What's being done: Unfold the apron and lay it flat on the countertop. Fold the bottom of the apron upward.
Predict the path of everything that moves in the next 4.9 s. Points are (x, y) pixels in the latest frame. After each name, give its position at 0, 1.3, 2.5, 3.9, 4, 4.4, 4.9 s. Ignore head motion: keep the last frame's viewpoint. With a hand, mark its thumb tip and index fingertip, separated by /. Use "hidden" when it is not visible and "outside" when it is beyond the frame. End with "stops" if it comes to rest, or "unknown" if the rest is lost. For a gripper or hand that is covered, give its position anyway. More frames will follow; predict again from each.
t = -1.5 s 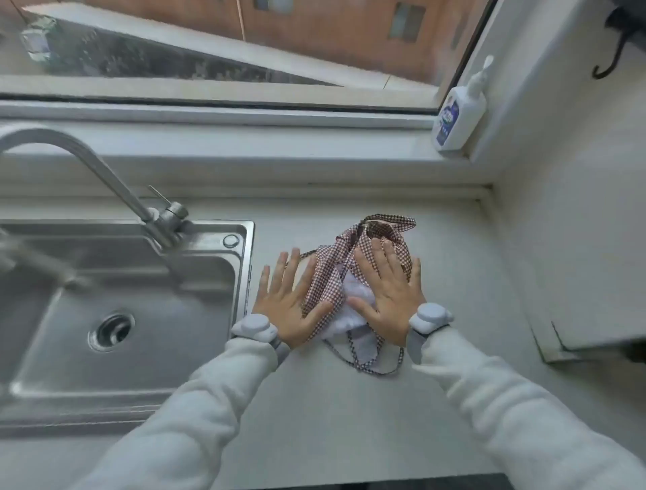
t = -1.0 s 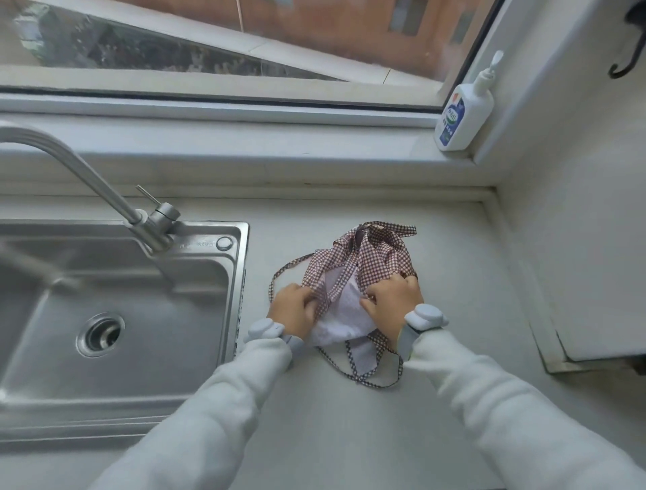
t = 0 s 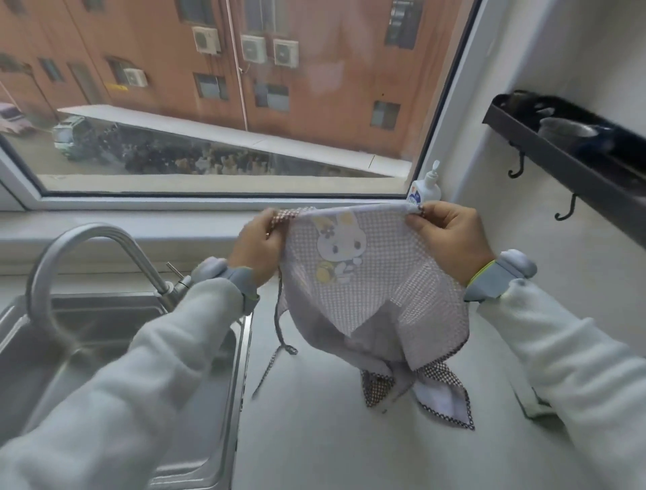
brown checkered apron: (368, 293) (363, 359) (353, 344) (349, 341) (349, 341) (355, 334) (340, 339)
left hand: (280, 224)/(289, 224) (327, 324)/(325, 317) (338, 387)/(339, 387) (288, 347)/(272, 353) (289, 384)/(269, 385) (277, 343)/(257, 312) (334, 387)/(321, 367)
right hand: (406, 217)/(403, 209) (369, 274)/(374, 259) (400, 388)/(403, 395) (410, 387)/(412, 347) (429, 372)/(421, 358) (432, 306)/(453, 306) (448, 325)/(446, 327)

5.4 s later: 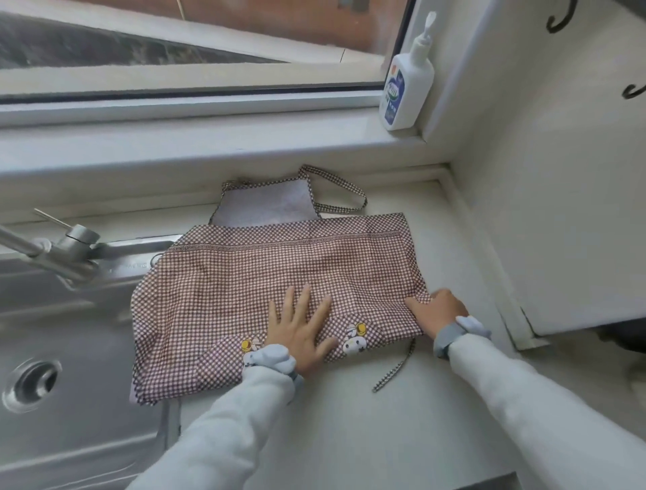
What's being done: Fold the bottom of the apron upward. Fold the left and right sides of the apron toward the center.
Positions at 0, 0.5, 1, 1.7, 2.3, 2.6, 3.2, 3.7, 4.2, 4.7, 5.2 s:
brown checkered apron: (283, 293) (301, 298) (280, 300) (277, 309) (296, 304) (301, 305) (279, 302) (293, 298) (299, 297) (326, 292) (326, 302)
left hand: (334, 338)/(321, 302) (371, 352)/(364, 315) (279, 316)/(265, 298) (297, 389)/(302, 327) (327, 324)/(327, 306) (288, 229)/(288, 227) (240, 228)/(239, 205) (224, 324)/(198, 328) (243, 325)/(230, 322) (337, 314)/(347, 293) (354, 381)/(351, 325)
right hand: (407, 297)/(431, 302) (401, 275)/(400, 262) (290, 334)/(288, 324) (319, 383)/(324, 330) (346, 293)/(354, 300) (310, 225)/(303, 235) (275, 321)/(278, 275) (282, 340)/(287, 304) (298, 391)/(290, 349) (353, 374)/(338, 381) (334, 262)/(344, 246)

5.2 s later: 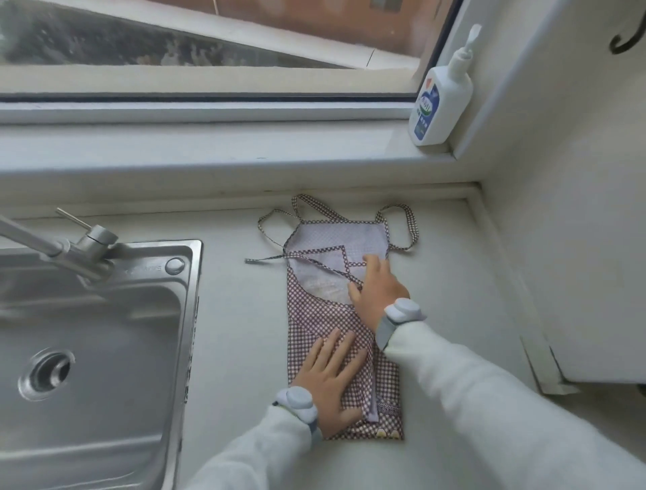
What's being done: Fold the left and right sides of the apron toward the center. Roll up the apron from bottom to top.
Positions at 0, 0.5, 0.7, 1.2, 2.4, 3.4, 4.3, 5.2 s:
brown checkered apron: (340, 323) (344, 324) (344, 328) (340, 334) (337, 332) (341, 307) (352, 314) (351, 315)
left hand: (364, 411)/(365, 349) (361, 408)/(363, 345) (358, 395)/(361, 344) (324, 440)/(313, 420) (337, 436)/(342, 385) (298, 338)/(298, 338) (294, 295)/(310, 267) (295, 351)/(301, 301)
right hand: (352, 281)/(363, 265) (447, 265)/(446, 279) (460, 275)/(462, 293) (350, 416)/(374, 417) (359, 399)/(361, 349) (365, 335)/(368, 328) (383, 377)/(346, 338) (374, 375)/(343, 333)

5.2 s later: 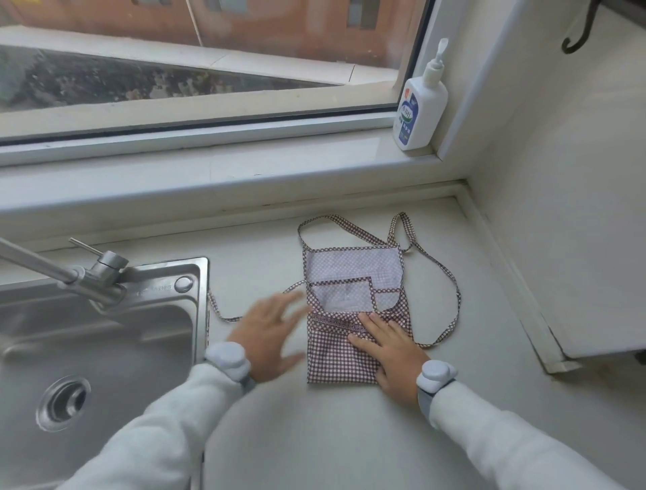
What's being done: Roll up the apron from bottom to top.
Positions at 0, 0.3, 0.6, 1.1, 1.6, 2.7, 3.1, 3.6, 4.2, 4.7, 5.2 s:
brown checkered apron: (355, 315) (352, 309) (357, 304) (353, 298) (350, 311) (347, 323) (347, 325) (353, 320) (347, 318) (348, 324) (349, 326)
left hand: (305, 353)/(306, 306) (334, 365)/(343, 352) (338, 343)/(334, 312) (345, 351)/(346, 307) (335, 336)/(332, 330) (328, 284)/(332, 272) (329, 240)/(333, 236) (345, 338)/(346, 323) (335, 342)/(338, 324) (340, 353)/(344, 329) (336, 352)/(343, 324)
right hand: (383, 371)/(349, 333) (399, 385)/(384, 332) (394, 320)/(400, 330) (393, 306)/(398, 288) (390, 348)/(379, 330) (361, 329)/(356, 315) (371, 336)/(357, 315) (376, 334)/(365, 326) (343, 328)/(337, 322) (354, 293)/(353, 289) (366, 324)/(353, 325)

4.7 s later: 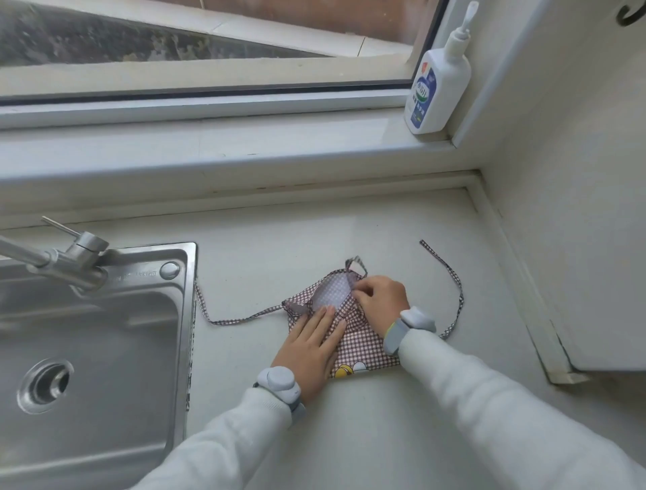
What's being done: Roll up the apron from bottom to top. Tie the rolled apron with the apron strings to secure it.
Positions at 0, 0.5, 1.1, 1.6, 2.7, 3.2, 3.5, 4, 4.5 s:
brown checkered apron: (344, 323) (345, 326) (342, 338) (338, 343) (347, 340) (360, 335) (366, 338) (363, 379) (351, 398)
left hand: (334, 354)/(340, 328) (330, 352)/(339, 323) (325, 354)/(326, 355) (307, 306)/(316, 302) (335, 323)/(332, 322) (350, 350)/(352, 336) (350, 338)/(356, 334) (354, 368)/(376, 362) (360, 399)/(344, 380)
right hand: (353, 291)/(352, 286) (363, 326)/(350, 325) (348, 349)/(352, 351) (360, 349)/(348, 342) (369, 330)/(364, 327) (380, 339)/(385, 324) (424, 342)/(418, 342) (395, 349)/(409, 367) (370, 335)/(372, 352)

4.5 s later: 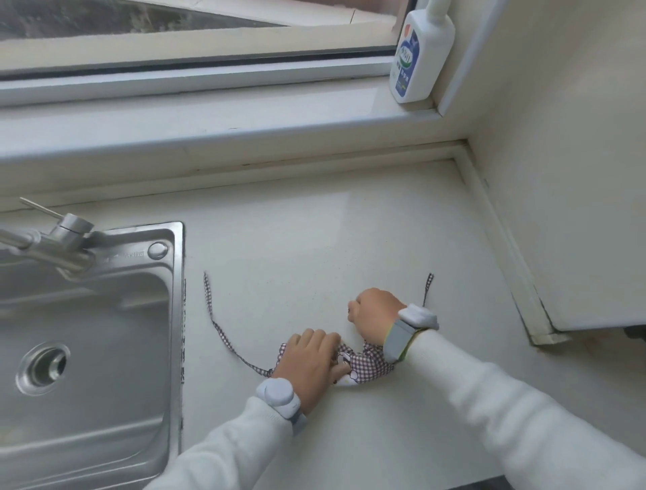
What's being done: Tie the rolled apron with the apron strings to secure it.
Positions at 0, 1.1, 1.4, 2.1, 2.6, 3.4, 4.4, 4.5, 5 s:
brown checkered apron: (341, 364) (338, 362) (336, 334) (322, 316) (320, 319) (334, 316) (352, 352) (352, 352) (346, 350)
left hand: (349, 364)/(335, 348) (344, 350)/(343, 346) (329, 329)/(328, 314) (270, 353)/(264, 357) (327, 383)/(315, 386) (331, 348)/(319, 357) (351, 336)/(362, 338) (356, 335)/(363, 333) (350, 347)/(348, 357)
right hand: (359, 304)/(361, 320) (340, 315)/(346, 330) (347, 348)/(335, 338) (326, 314)/(339, 324) (322, 315)/(333, 325) (347, 313)/(350, 325) (381, 345)/(363, 349) (378, 355)/(354, 369) (354, 326)/(345, 326)

